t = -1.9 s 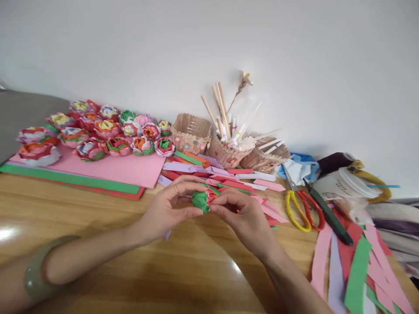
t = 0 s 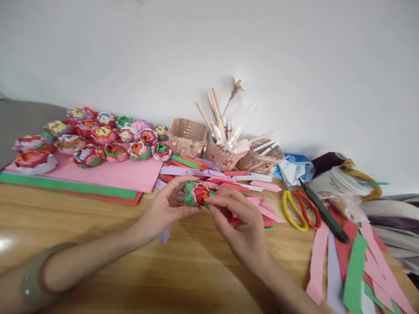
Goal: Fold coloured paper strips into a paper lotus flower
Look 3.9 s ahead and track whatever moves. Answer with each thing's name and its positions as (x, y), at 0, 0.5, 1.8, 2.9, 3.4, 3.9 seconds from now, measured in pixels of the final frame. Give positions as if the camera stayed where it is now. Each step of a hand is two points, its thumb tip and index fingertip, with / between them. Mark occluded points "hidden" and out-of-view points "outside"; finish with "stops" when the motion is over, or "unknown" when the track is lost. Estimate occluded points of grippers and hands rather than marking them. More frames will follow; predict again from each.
multicoloured paper lotus flower with green base: (197, 194) (197, 195) (182, 181) (195, 192) stops
left hand: (201, 208)/(198, 180) (197, 208)/(194, 185) (175, 204)/(187, 167) (198, 209)/(201, 175) (198, 203)/(203, 175) (201, 207)/(205, 179)
right hand: (213, 205)/(201, 203) (210, 202)/(206, 200) (206, 202)/(200, 205) (204, 204)/(196, 201) (210, 199)/(202, 197) (207, 200)/(203, 201)

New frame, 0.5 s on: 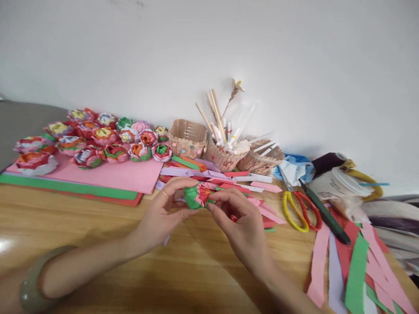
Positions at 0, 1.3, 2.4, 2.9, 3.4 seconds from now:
multicoloured paper lotus flower with green base: (198, 196) (182, 181) (196, 193) stops
left hand: (197, 209)/(194, 186) (175, 205)/(188, 168) (198, 210)/(201, 176) (198, 204)/(203, 176) (201, 208)/(205, 179)
right hand: (210, 203)/(206, 201) (207, 203)/(200, 205) (204, 205)/(196, 202) (210, 200)/(203, 198) (207, 201)/(203, 202)

